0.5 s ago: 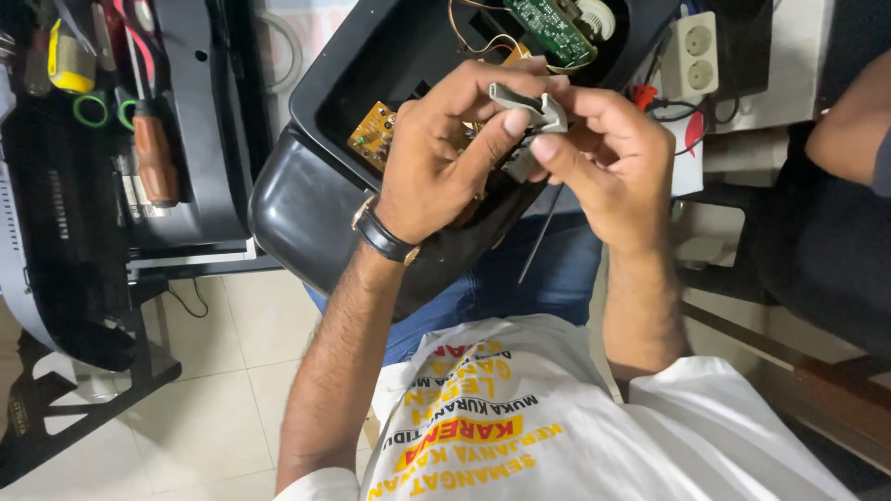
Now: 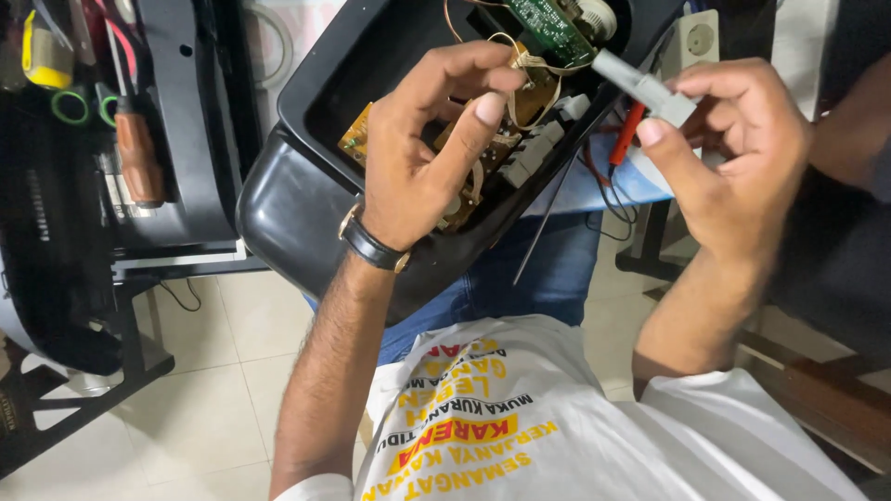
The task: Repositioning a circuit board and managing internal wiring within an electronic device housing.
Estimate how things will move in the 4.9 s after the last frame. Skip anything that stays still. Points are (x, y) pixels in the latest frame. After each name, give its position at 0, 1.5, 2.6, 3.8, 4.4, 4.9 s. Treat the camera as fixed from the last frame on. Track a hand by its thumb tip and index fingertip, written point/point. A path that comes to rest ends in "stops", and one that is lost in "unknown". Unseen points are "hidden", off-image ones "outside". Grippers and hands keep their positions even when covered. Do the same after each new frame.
gray plastic button lever: (650, 92) (580, 115) (569, 107) stops
left hand: (495, 99)/(505, 60) (509, 77)/(513, 85) (509, 78)/(514, 85) (521, 103)/(514, 98) (522, 108)/(508, 112) (522, 110)/(508, 114)
right hand: (645, 116)/(679, 87) (582, 140)/(616, 116) (568, 130)/(591, 109) (567, 123)/(584, 106) (570, 120)/(590, 91) (570, 116)/(581, 109)

